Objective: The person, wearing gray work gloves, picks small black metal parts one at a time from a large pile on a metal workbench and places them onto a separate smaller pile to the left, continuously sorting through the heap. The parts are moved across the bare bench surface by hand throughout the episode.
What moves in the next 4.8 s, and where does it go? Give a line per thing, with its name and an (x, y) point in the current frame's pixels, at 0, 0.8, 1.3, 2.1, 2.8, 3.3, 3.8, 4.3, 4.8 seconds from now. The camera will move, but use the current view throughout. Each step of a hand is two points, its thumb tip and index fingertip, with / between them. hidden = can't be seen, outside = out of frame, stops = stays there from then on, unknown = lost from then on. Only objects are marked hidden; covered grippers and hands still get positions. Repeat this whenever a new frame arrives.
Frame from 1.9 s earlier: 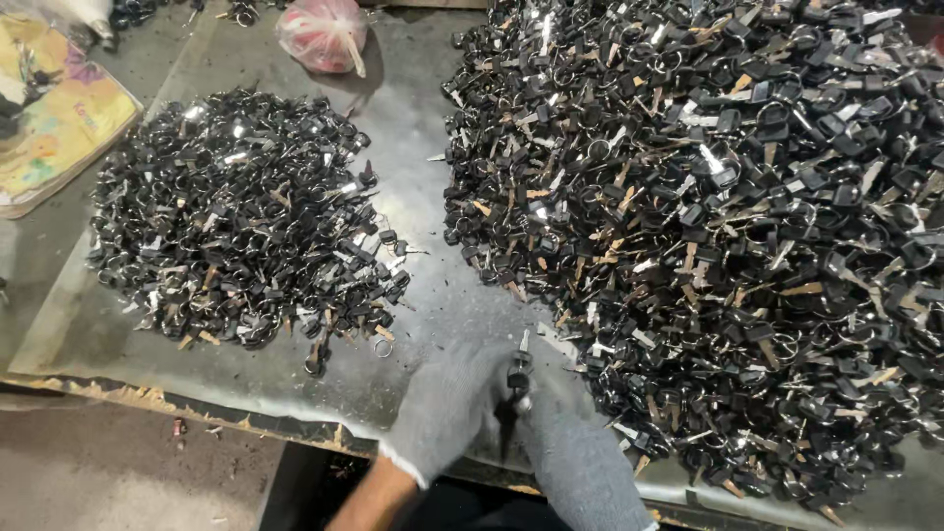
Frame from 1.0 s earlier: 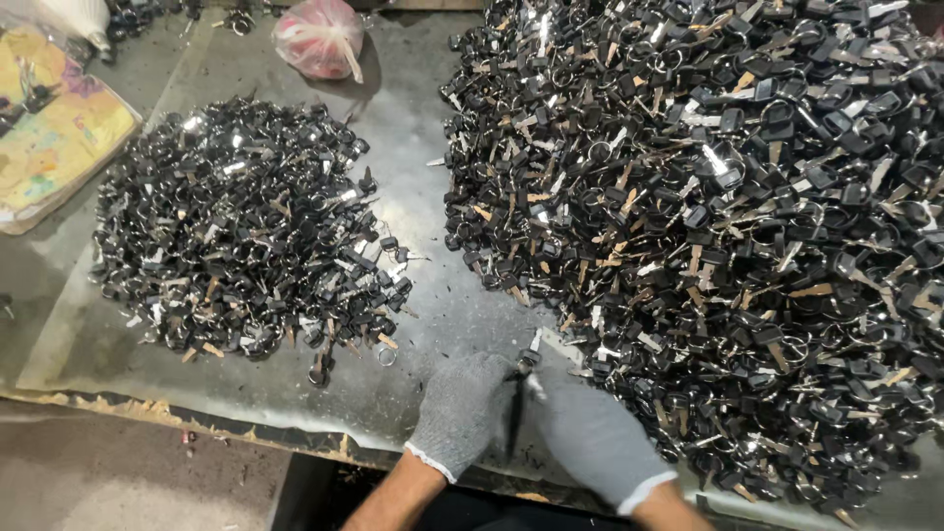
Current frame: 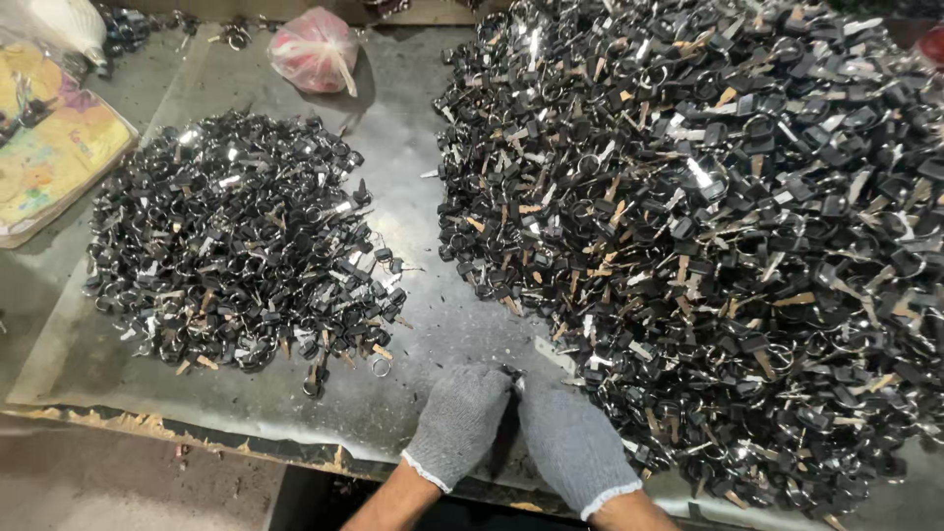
black-headed keys on ring: (512, 376) (515, 362) (521, 390) (451, 356) (388, 325) stops
black-headed keys on ring: hidden hidden hidden (476, 288) (523, 374) (520, 375) (534, 383) stops
left hand: (501, 395)/(506, 382) (496, 406)/(515, 379) (502, 407)/(497, 404) (460, 320)/(473, 297) (519, 393)/(520, 370) (509, 409)/(502, 398) (519, 427)/(510, 404) (526, 399)/(524, 377) (514, 400)/(514, 381)
right hand: (533, 409)/(542, 396) (521, 410)/(531, 396) (550, 440)/(553, 420) (532, 416)/(548, 408) (544, 436)/(563, 405) (533, 410)/(549, 401) (551, 426)/(564, 399) (551, 448)/(564, 410) (539, 428)/(556, 395)

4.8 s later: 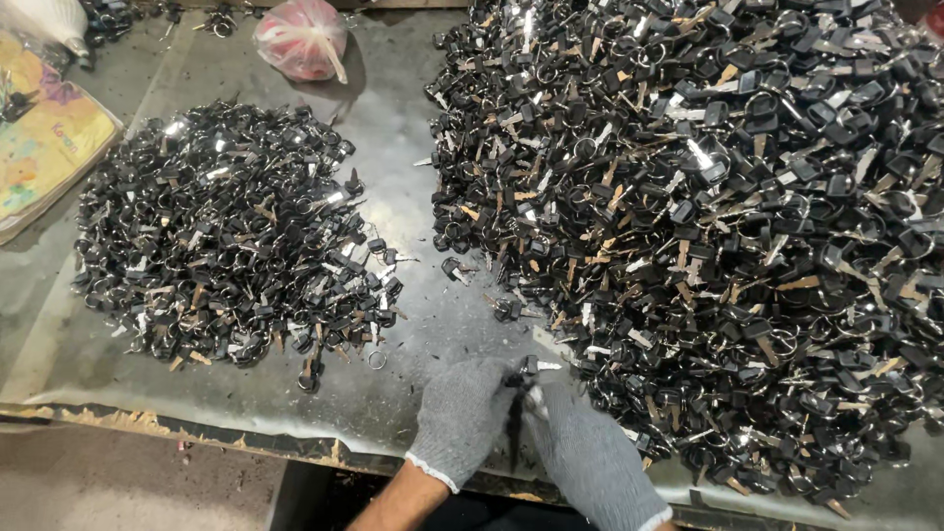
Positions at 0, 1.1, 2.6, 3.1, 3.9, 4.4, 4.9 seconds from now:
black-headed keys on ring: (528, 370) (521, 367) (525, 371) (523, 372) (518, 372) (522, 374) (463, 360)
left hand: (509, 392)/(508, 373) (505, 397)/(501, 376) (504, 406)/(502, 396) (522, 378)/(517, 338) (505, 395)/(502, 362) (505, 406)/(498, 404) (453, 361)/(444, 354)
right hand: (535, 419)/(552, 386) (545, 394)/(562, 374) (554, 433)/(557, 404) (527, 437)/(535, 403) (529, 400)/(543, 385) (553, 427)/(556, 402) (539, 413)/(553, 382)

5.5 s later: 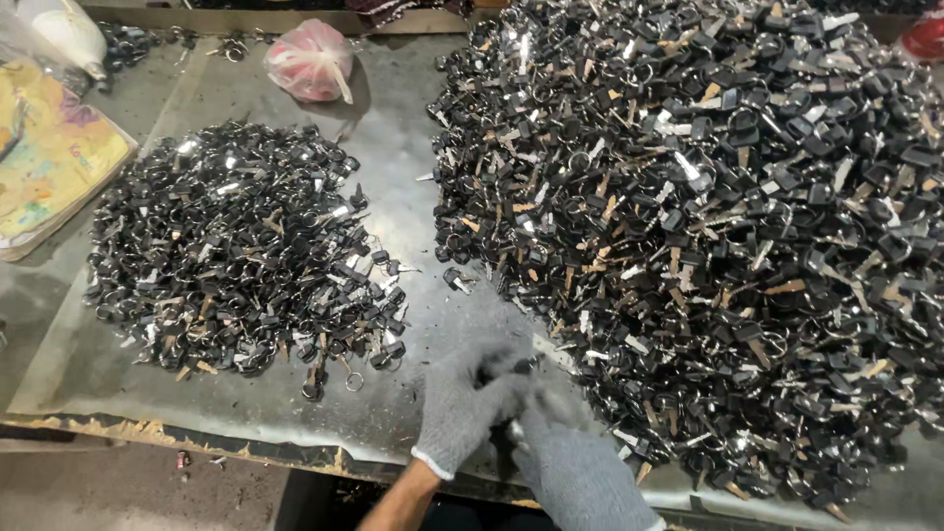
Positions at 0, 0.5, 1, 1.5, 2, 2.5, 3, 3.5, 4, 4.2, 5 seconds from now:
left hand: (516, 382)/(506, 347) (497, 399)/(506, 380) (494, 401)/(513, 372) (499, 409)/(490, 404) (501, 384)/(492, 374) (511, 395)/(507, 383) (507, 389)/(501, 384) (503, 395)/(502, 387) (501, 404)/(499, 385) (502, 406)/(505, 390) (505, 406)/(512, 374)
right hand: (522, 454)/(529, 404) (533, 407)/(536, 373) (541, 412)/(542, 401) (557, 440)/(547, 407) (517, 444)/(525, 397) (536, 416)/(544, 391) (551, 429)/(538, 383) (537, 413)/(540, 392) (536, 412)/(541, 354) (545, 411)/(547, 394) (524, 419)/(538, 398)

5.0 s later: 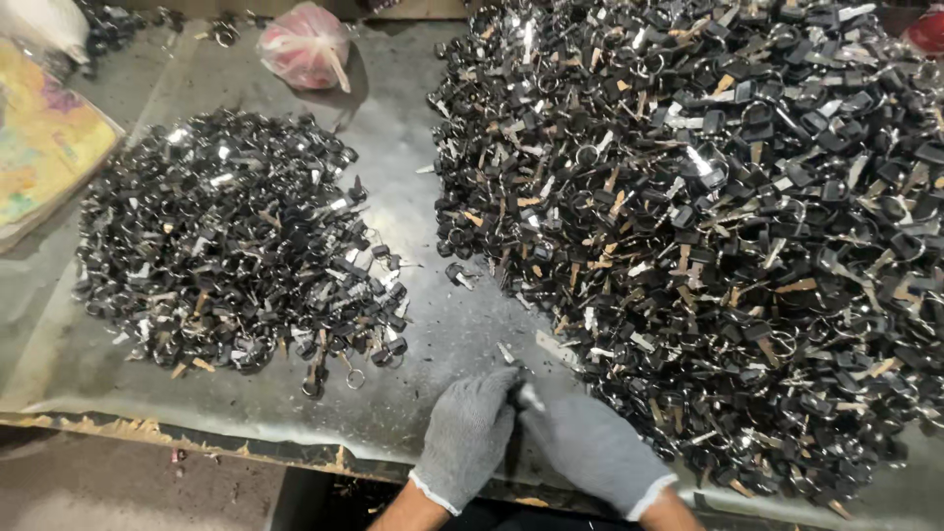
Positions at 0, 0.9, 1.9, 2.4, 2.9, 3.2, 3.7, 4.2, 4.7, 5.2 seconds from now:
black-headed keys on ring: (515, 375) (527, 385) (408, 395) (346, 400) stops
black-headed keys on ring: (457, 274) (457, 274) (457, 274) (491, 320) (528, 370) (526, 374) (522, 381) (528, 382) (541, 381) (522, 371)
left hand: (507, 407)/(514, 374) (510, 407)/(504, 403) (478, 375)/(474, 381) (496, 339)/(509, 314) (507, 408)/(510, 384) (505, 406)/(514, 383) (507, 405)/(509, 374) (511, 414)/(511, 407) (535, 387)/(534, 378) (510, 398)/(505, 384)
right hand: (526, 420)/(539, 398) (551, 406)/(563, 390) (549, 422)/(559, 394) (561, 419)/(568, 396) (539, 423)/(547, 345) (549, 413)/(555, 383) (536, 413)/(542, 399) (541, 425)/(552, 401) (542, 442)/(547, 413) (538, 418)/(553, 390)

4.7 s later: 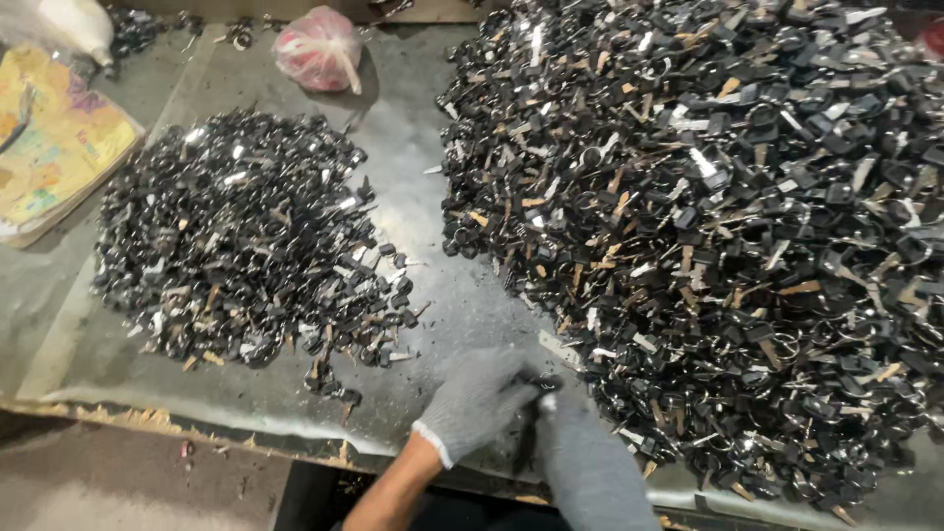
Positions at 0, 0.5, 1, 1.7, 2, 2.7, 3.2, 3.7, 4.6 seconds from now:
black-headed keys on ring: (540, 382) (521, 371) (523, 371) (528, 371) (525, 373) (528, 382) (529, 383) (490, 355) (423, 304)
black-headed keys on ring: hidden hidden hidden hidden hidden hidden hidden (460, 245) (529, 371)
left hand: (533, 387)/(533, 379) (509, 398)/(505, 385) (500, 397)/(507, 380) (507, 401)/(509, 382) (504, 397)/(521, 374) (511, 405)/(503, 402) (505, 401)/(497, 401) (465, 266)/(453, 258) (514, 395)/(507, 374)
right hand: (541, 443)/(547, 415) (536, 418)/(552, 392) (541, 411)/(545, 390) (544, 410)/(552, 382) (556, 432)/(556, 405) (560, 433)/(550, 393) (549, 416)/(564, 402) (547, 425)/(561, 397) (538, 425)/(553, 364)

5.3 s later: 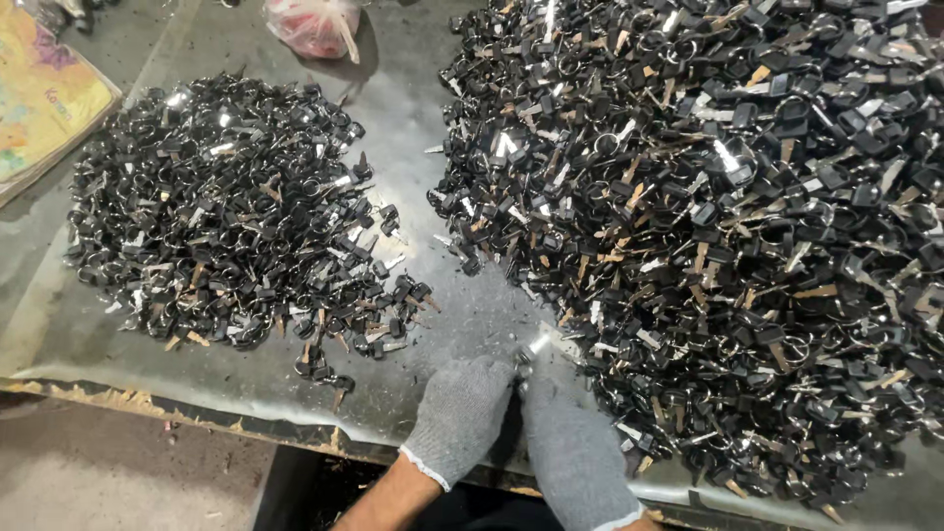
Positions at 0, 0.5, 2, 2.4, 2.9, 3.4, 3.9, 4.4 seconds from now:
black-headed keys on ring: (466, 261) (466, 261) (466, 261) (466, 261) (466, 261) (466, 261) (466, 261) (550, 367)
left hand: (501, 390)/(503, 378) (510, 394)/(508, 379) (500, 381)/(515, 352) (504, 383)/(510, 366) (497, 381)/(514, 356) (500, 387)/(523, 365) (437, 323)/(443, 304) (538, 385)/(540, 365)
right hand: (553, 398)/(563, 328) (533, 411)/(549, 389) (540, 399)/(553, 390) (539, 392)/(549, 394) (521, 398)/(534, 382) (550, 429)/(546, 398) (530, 400)/(542, 342) (552, 413)/(575, 406)

